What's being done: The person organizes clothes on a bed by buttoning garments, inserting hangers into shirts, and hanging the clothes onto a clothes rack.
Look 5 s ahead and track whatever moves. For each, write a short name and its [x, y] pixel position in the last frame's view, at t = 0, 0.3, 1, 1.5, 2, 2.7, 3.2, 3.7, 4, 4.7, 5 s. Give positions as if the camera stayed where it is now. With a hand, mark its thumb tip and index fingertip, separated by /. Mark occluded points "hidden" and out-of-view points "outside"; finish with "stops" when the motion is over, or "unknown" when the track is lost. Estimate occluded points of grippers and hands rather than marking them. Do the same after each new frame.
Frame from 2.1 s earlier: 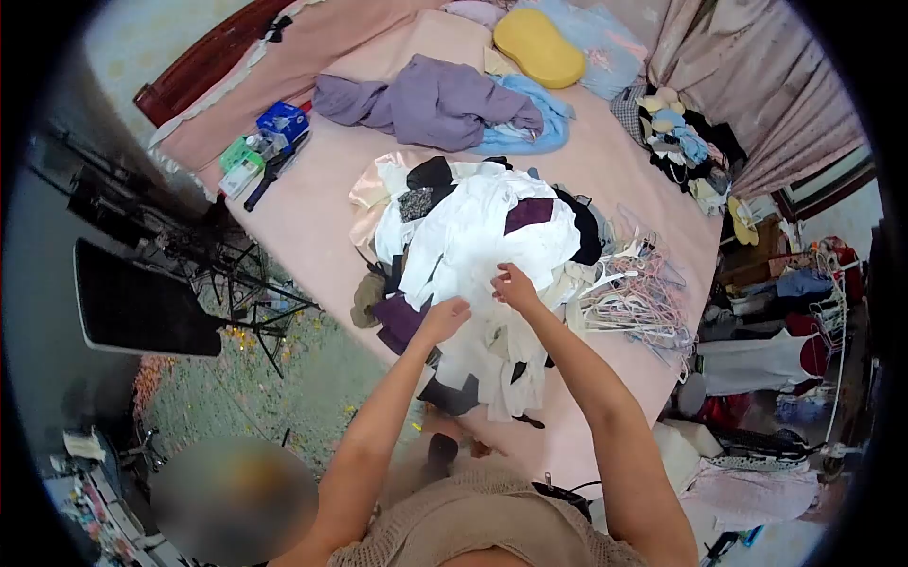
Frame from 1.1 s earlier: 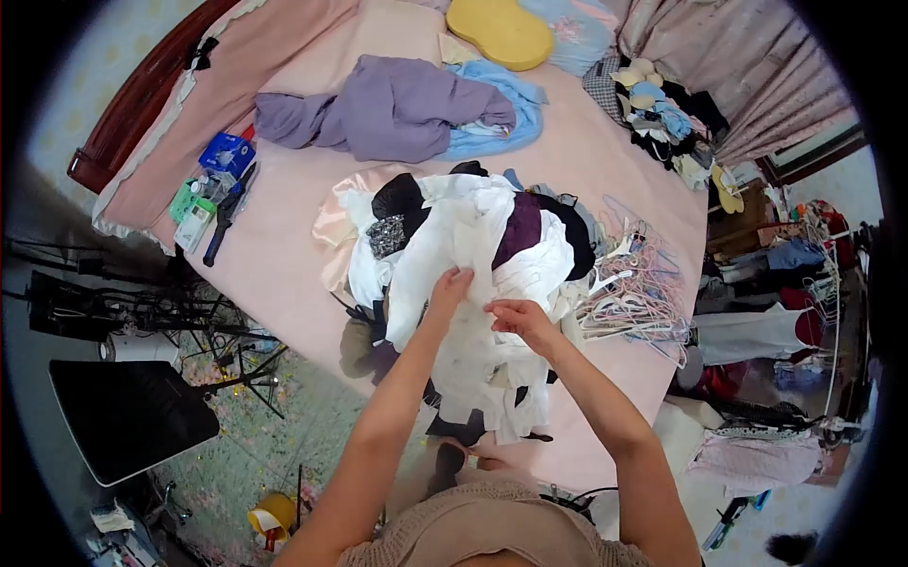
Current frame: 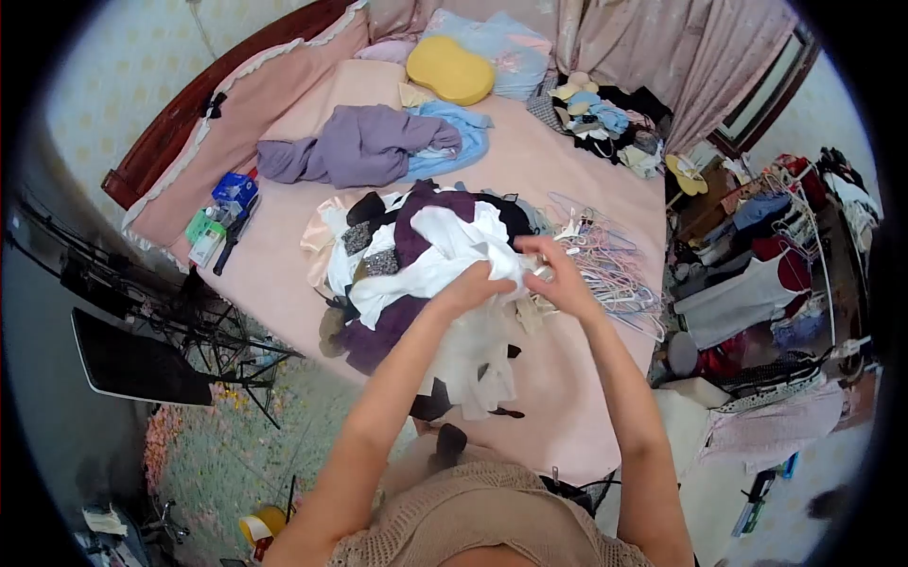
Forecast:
white collared button-up shirt: [475, 291] [487, 317] [537, 260] [542, 258] [493, 329] [482, 341] [475, 348] [468, 357] [467, 357] [474, 347] [484, 340]
left hand: [515, 279]/[508, 272] [539, 295]/[536, 278] [527, 199]/[535, 188] [511, 196]/[520, 183] [529, 307]/[532, 284] [510, 263]/[505, 255] [499, 272]/[494, 266] [492, 283]/[491, 276] [495, 283]/[492, 277] [510, 280]/[507, 275] [509, 289]/[506, 286]
right hand: [527, 274]/[522, 243] [559, 300]/[551, 272] [627, 262]/[642, 249] [674, 244]/[674, 229] [540, 301]/[540, 297] [546, 273]/[544, 277] [583, 274]/[588, 267] [609, 266]/[610, 264] [611, 265]/[613, 264] [616, 299]/[619, 303] [615, 313]/[618, 315]

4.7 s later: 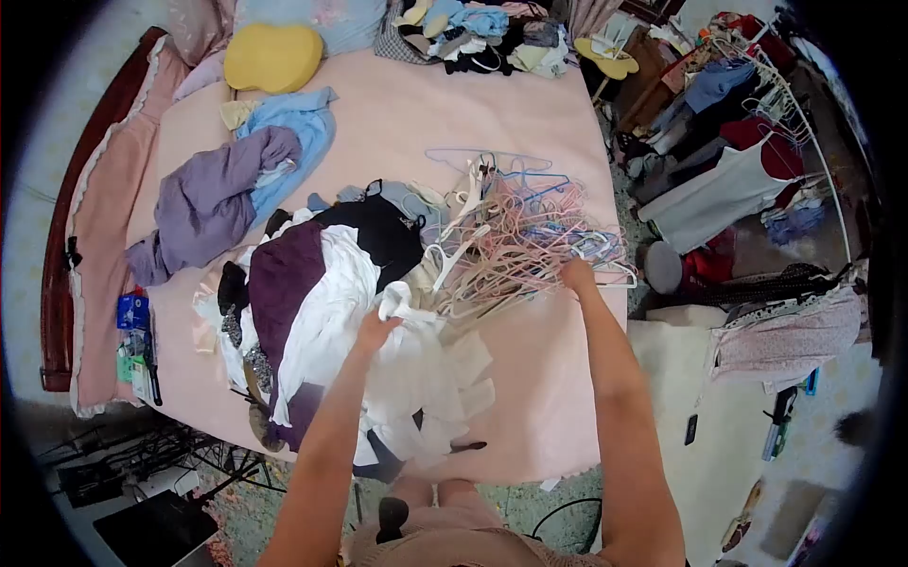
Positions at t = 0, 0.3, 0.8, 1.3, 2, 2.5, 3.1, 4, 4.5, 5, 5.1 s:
white collared button-up shirt: [411, 371] [415, 374] [406, 387] [384, 421] [396, 458] [398, 542] [377, 461] [403, 511] [407, 503] [431, 510] [430, 514]
pink plastic hanger: [532, 265] [530, 274] [506, 298] [469, 397] [494, 452] [493, 522] outside [395, 476] [414, 457] [432, 471] [429, 477]
left hand: [399, 319]/[396, 308] [397, 342]/[396, 331] [391, 354]/[387, 344] [362, 355]/[364, 348] [348, 411]/[345, 379] [369, 539]/[376, 487] outside [259, 519]/[267, 438] [277, 489]/[248, 415] [313, 483]/[286, 432] [317, 493]/[290, 435]
right hand: [558, 268]/[564, 270] [561, 292]/[565, 292] [550, 304]/[544, 304] [528, 405]/[515, 390] [630, 452]/[626, 428] [596, 509]/[612, 501] [525, 323]/[512, 321] [512, 486]/[519, 450] [585, 449]/[610, 395] [524, 490]/[539, 426] [528, 502]/[544, 425]

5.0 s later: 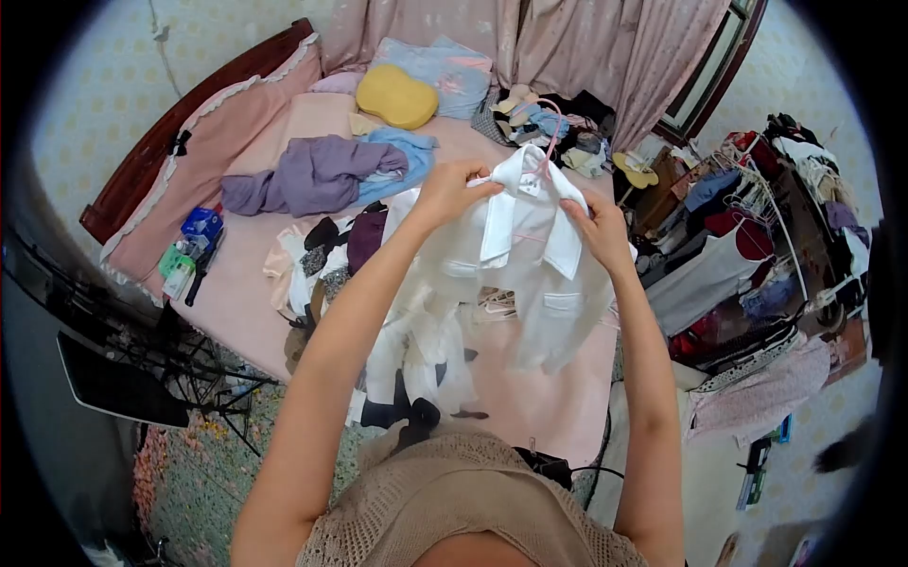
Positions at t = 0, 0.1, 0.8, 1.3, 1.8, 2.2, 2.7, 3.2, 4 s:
white collared button-up shirt: [518, 258] [519, 255] [512, 246] [509, 236] [513, 242] [513, 240] [529, 249] [531, 244] [525, 260]
pink plastic hanger: [539, 196] [540, 191] [548, 181] [544, 168] [558, 164] [559, 159] [573, 176] [570, 193] [555, 200]
left hand: [500, 189]/[487, 183] [504, 187]/[491, 182] [505, 164]/[491, 149] [551, 257]/[549, 249] [513, 222]/[509, 219] [513, 218]/[512, 214] [523, 228]/[528, 215] [526, 184]/[519, 173] [539, 190]/[529, 184]
right hand: [566, 205]/[568, 199] [569, 198]/[570, 193] [574, 186]/[575, 184] [575, 175]/[575, 183] [586, 175]/[581, 188] [588, 168]/[579, 179] [601, 181]/[598, 193] [596, 189]/[600, 203] [587, 205]/[590, 209]

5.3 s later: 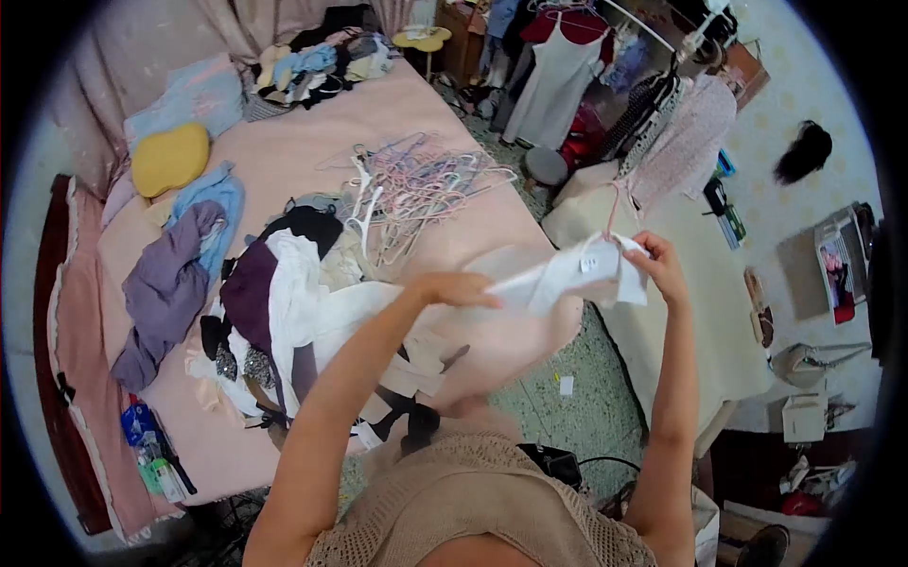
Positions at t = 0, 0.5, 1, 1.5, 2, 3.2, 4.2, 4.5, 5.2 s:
white collared button-up shirt: [546, 281] [555, 300] [517, 288] [517, 281] stops
pink plastic hanger: [603, 248] [576, 253] [528, 233] [514, 230] stops
left hand: [498, 310]/[494, 302] [508, 281]/[508, 283] [466, 245]/[463, 247] [501, 281]/[497, 275] [491, 280]/[485, 278] [513, 279]/[509, 276] [514, 280]/[511, 283] stops
right hand: [629, 254]/[632, 251] [596, 239]/[598, 240] [544, 227]/[550, 226] [541, 275]/[543, 271] [540, 279]/[543, 277] [512, 273]/[512, 276] [522, 275]/[520, 277] stops

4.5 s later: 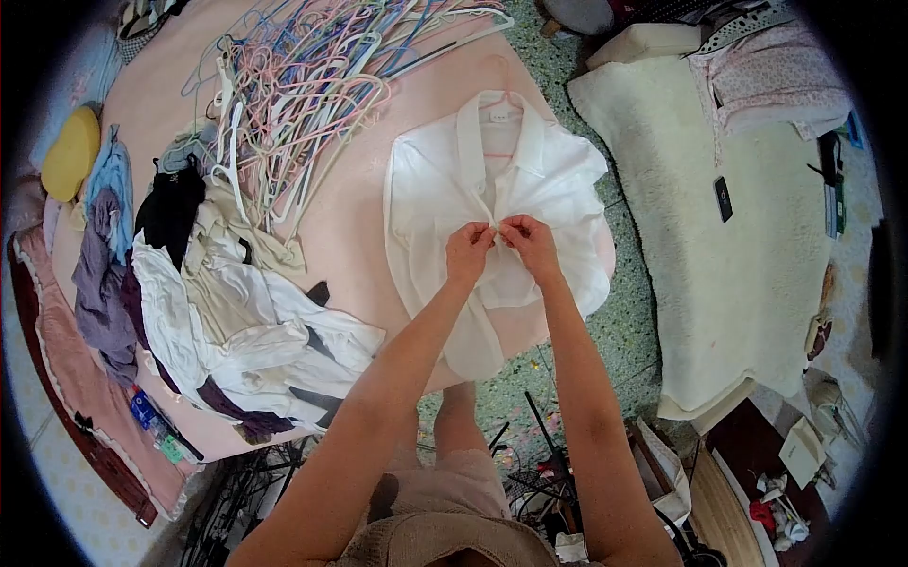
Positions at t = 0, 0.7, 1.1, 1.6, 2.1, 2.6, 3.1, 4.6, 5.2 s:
white collared button-up shirt: [497, 220] [496, 218] [495, 217] [495, 214] [497, 221] [505, 224] [500, 249] stops
white open-back top: [163, 305] [163, 305] [163, 305] [163, 305] [163, 305] [163, 305] [163, 305] [148, 365] [124, 469]
left hand: [492, 230]/[489, 231] [498, 227]/[496, 226] [497, 224]/[492, 220] [496, 218]/[497, 221] [439, 223]/[414, 212] [475, 328]/[465, 310] [463, 353]/[463, 345] [130, 391]/[112, 383] [115, 537]/[83, 495]
right hand: [505, 227]/[503, 226] [507, 222]/[506, 223] [504, 218]/[505, 222] [509, 215]/[510, 219] [566, 226]/[583, 216] [559, 309]/[568, 300] [539, 304]/[551, 289] [94, 403]/[95, 382] unknown

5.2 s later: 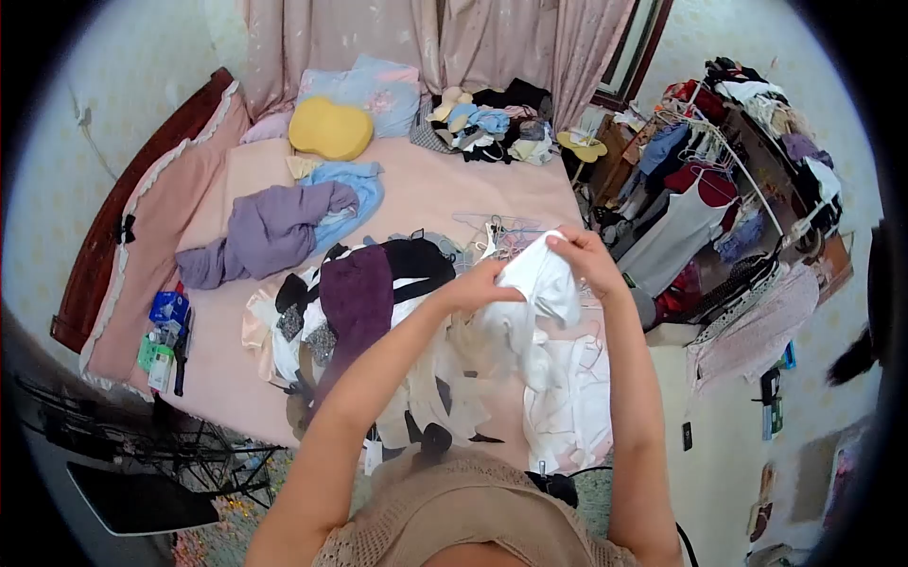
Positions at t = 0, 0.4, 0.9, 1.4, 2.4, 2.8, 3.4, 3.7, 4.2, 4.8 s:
white open-back top: [528, 305] [521, 272] [476, 286] [462, 302] [506, 276] [497, 276] [502, 279] [507, 280] [512, 301] [492, 299]
left hand: [522, 299]/[529, 279] [484, 245]/[487, 254] [488, 200]/[509, 199] [476, 189]/[488, 181] [418, 185]/[424, 182] [429, 187]/[439, 178] [407, 193]/[416, 181] [435, 220]/[440, 230] [447, 285]/[466, 314] [423, 270]/[415, 249]
right hand: [550, 241]/[543, 246] [608, 201]/[597, 201] [549, 210]/[548, 198] [484, 265]/[497, 252] [601, 205]/[582, 207] [607, 207]/[587, 209] [628, 209]/[600, 206] [625, 204]/[598, 201] [622, 197]/[598, 198] [617, 215]/[603, 239]

